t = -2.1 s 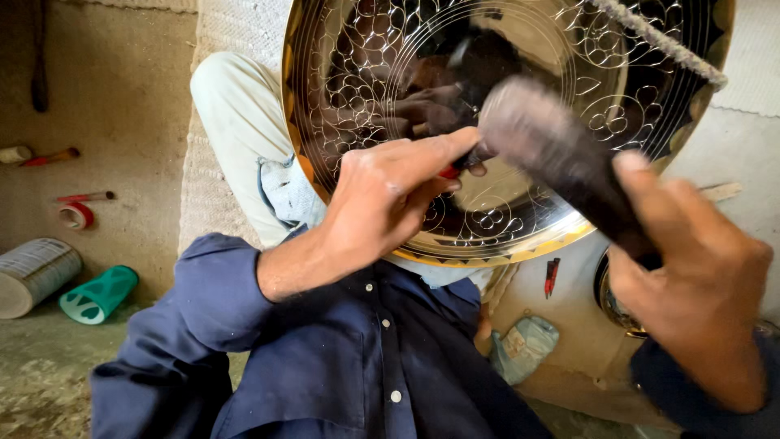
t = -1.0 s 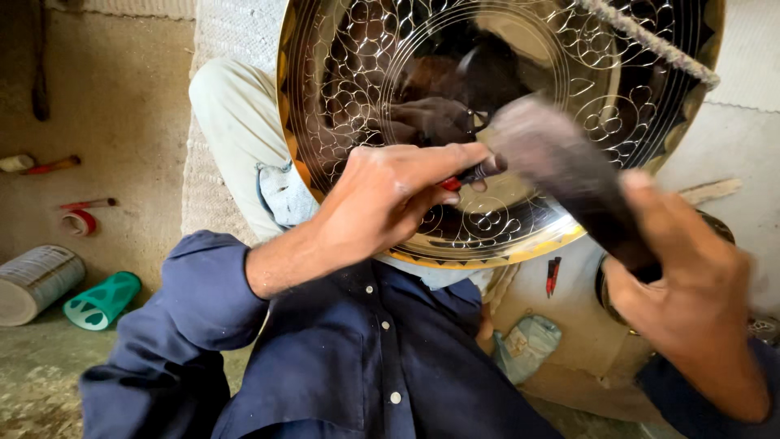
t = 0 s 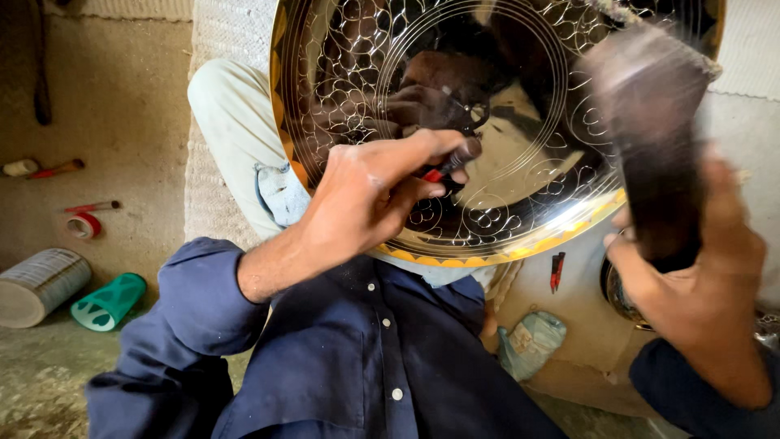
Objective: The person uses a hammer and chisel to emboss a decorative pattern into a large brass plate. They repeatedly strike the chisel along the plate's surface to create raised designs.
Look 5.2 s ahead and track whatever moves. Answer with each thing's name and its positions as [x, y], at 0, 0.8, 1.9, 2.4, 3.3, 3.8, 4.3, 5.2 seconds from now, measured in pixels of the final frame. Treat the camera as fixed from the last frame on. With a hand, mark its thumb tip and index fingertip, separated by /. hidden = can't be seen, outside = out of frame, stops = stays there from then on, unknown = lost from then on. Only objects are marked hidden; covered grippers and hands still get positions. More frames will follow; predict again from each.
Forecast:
left hand: [426, 182]/[461, 142] [434, 189]/[456, 146] [471, 216]/[554, 231] [455, 238]/[522, 253] [435, 188]/[446, 132] [430, 195]/[435, 143] [439, 202]/[481, 156] [449, 252]/[510, 272]
right hand: [615, 232]/[697, 134] [660, 237]/[678, 173] [520, 287]/[544, 294] [507, 289]/[574, 284] [539, 280]/[619, 261] [629, 243]/[648, 225] [611, 263]/[675, 178] [509, 314]/[559, 303]

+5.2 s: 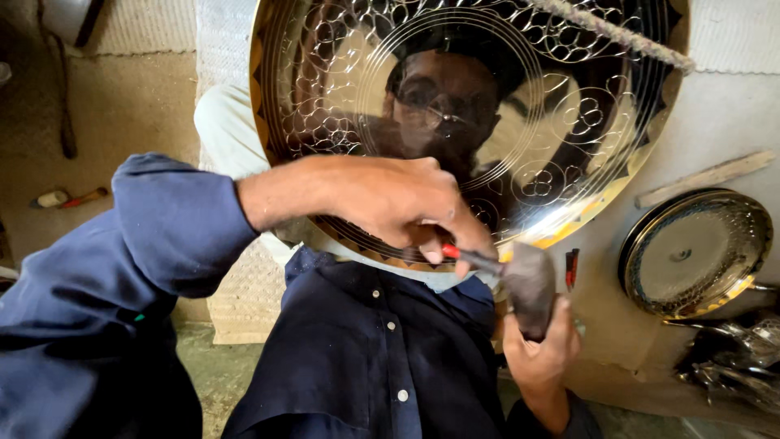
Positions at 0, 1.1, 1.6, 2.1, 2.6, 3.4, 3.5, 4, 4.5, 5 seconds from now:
left hand: [434, 253]/[495, 269] [413, 208]/[403, 151] [412, 208]/[392, 157] [422, 218]/[445, 168] [423, 241]/[504, 231] [430, 234]/[521, 238] [423, 236]/[510, 229] [421, 223]/[477, 187] [425, 213]/[438, 160] [430, 213]/[421, 164]
right hand: [514, 315]/[559, 302] [586, 265]/[618, 231] [607, 243]/[569, 170] [614, 272]/[641, 197] [546, 317]/[597, 290] [553, 318]/[600, 302] [555, 300]/[627, 277] [586, 291]/[599, 235] [602, 263]/[593, 188] [628, 264]/[602, 188]

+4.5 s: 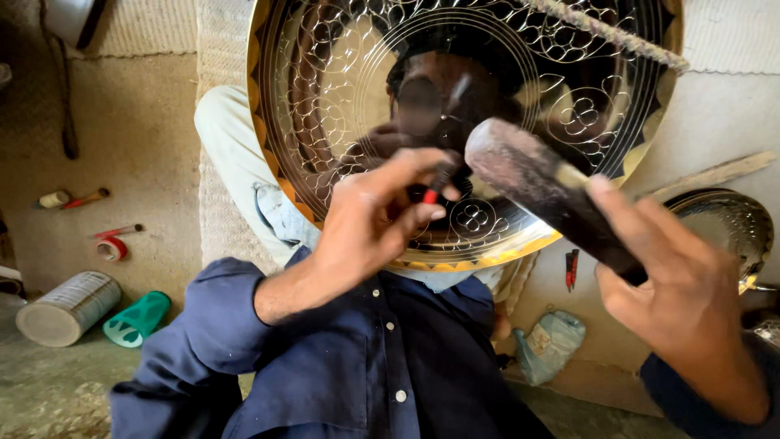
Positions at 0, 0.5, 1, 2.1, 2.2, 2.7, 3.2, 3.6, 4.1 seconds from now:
left hand: [430, 211]/[444, 157] [436, 211]/[427, 161] [440, 227]/[509, 208] [481, 248]/[552, 255] [472, 251]/[538, 264] [454, 238]/[532, 251] [458, 208]/[510, 170] [451, 219]/[503, 180] [440, 205]/[474, 156]
right hand: [611, 262]/[603, 185] [638, 262]/[613, 185] [590, 292]/[626, 259] [539, 312]/[603, 302] [551, 311]/[640, 310] [552, 302]/[572, 295] [636, 277]/[733, 262] [605, 263]/[654, 209] [618, 250]/[664, 204]

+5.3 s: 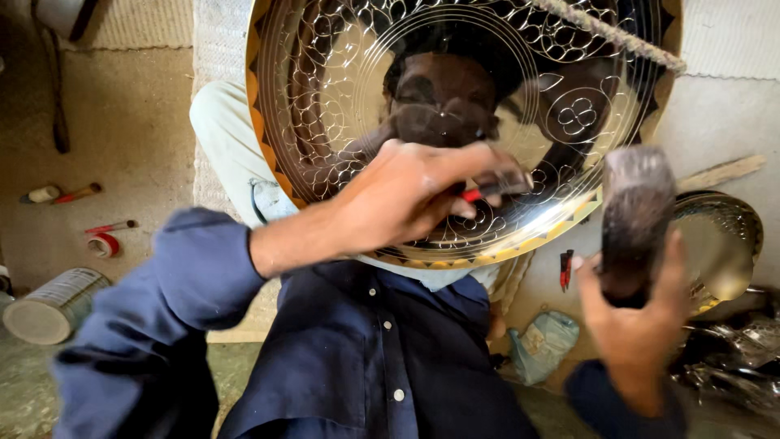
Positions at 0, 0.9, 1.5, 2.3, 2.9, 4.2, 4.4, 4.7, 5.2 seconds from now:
left hand: [462, 200]/[513, 166] [462, 231]/[530, 240] [474, 259]/[527, 280] [461, 262]/[517, 288] [458, 214]/[523, 200] [422, 190]/[400, 156] [423, 178]/[397, 135] [464, 196]/[499, 161] [441, 205]/[522, 206]
right hand: [585, 265]/[669, 230] [583, 319]/[689, 370] [528, 299]/[573, 309] [536, 312]/[566, 316] [563, 279]/[668, 264] [611, 220]/[588, 117] [605, 241]/[602, 148] [604, 303]/[672, 241] [584, 298]/[615, 292]

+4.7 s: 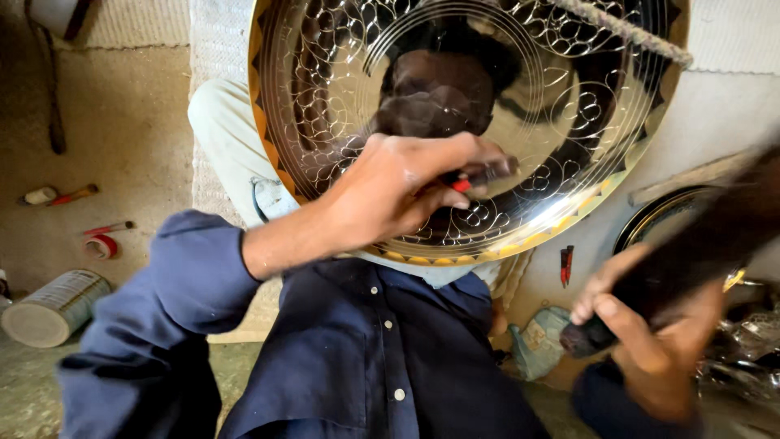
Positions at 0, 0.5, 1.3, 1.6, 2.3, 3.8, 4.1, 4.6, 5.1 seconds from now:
left hand: [463, 192]/[499, 156] [441, 201]/[523, 201] [435, 196]/[516, 192] [439, 179]/[475, 141] [442, 198]/[528, 192] [422, 192]/[396, 157] [429, 191]/[407, 153] [442, 202]/[467, 153] [443, 218]/[524, 194]
right hand: [606, 299]/[676, 237] [585, 293]/[616, 287] [594, 283]/[690, 276] [614, 262]/[649, 212] [598, 289]/[716, 288] [620, 189]/[630, 157] [609, 202]/[584, 97] [620, 243]/[630, 155] [583, 283]/[638, 239]

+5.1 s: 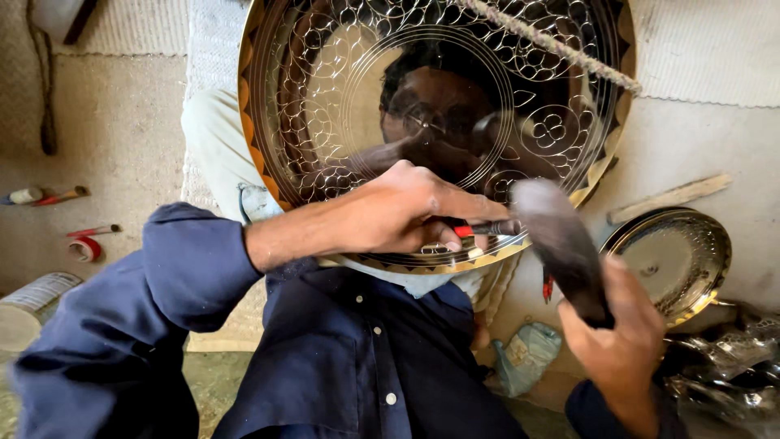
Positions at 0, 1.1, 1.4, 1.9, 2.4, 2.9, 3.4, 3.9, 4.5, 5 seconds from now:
left hand: [434, 233]/[512, 212] [434, 228]/[523, 223] [446, 220]/[500, 189] [423, 189]/[407, 147] [424, 193]/[421, 154] [458, 217]/[502, 185] [450, 229]/[536, 233] [453, 238]/[527, 246] [430, 199]/[476, 159] [438, 196]/[463, 158]
right hand: [567, 298]/[619, 257] [557, 294]/[597, 275] [583, 275]/[624, 224] [610, 216]/[608, 153] [603, 215]/[573, 123] [588, 259]/[609, 204] [556, 291]/[625, 269] [563, 294]/[620, 288] [600, 245]/[667, 209] [593, 238]/[611, 163]

